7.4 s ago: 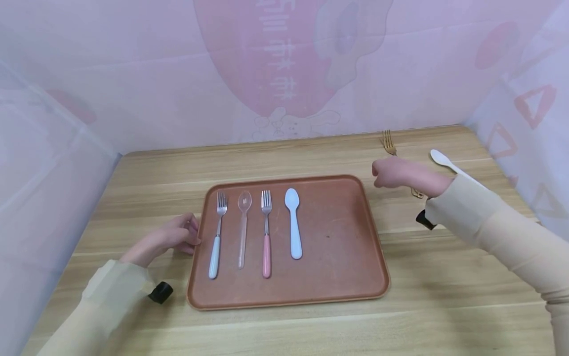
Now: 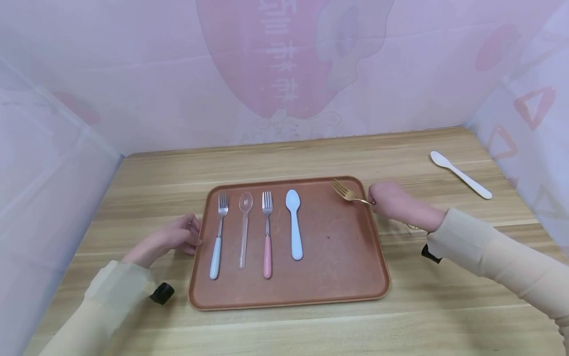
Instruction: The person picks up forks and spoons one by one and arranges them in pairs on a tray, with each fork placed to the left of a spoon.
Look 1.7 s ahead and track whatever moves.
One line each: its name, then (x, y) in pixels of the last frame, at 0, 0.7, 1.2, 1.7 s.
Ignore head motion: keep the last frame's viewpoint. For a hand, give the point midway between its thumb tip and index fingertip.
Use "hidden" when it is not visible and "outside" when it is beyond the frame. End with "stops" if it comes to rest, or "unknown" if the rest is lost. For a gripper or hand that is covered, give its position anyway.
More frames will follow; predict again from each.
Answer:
ornate gold fork: (374, 206) (363, 217) (358, 225) (352, 227)
right hand: (367, 205) (358, 217) (356, 221) (345, 224)

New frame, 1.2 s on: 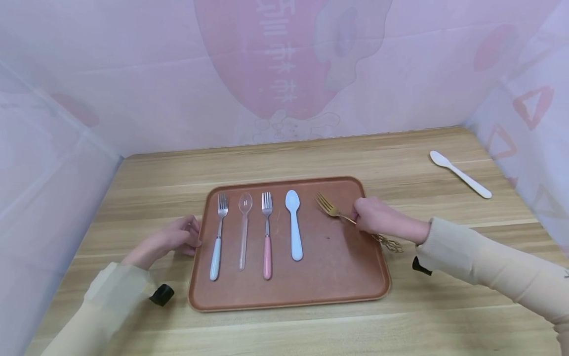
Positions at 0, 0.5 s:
right hand: (356, 221) (345, 225)

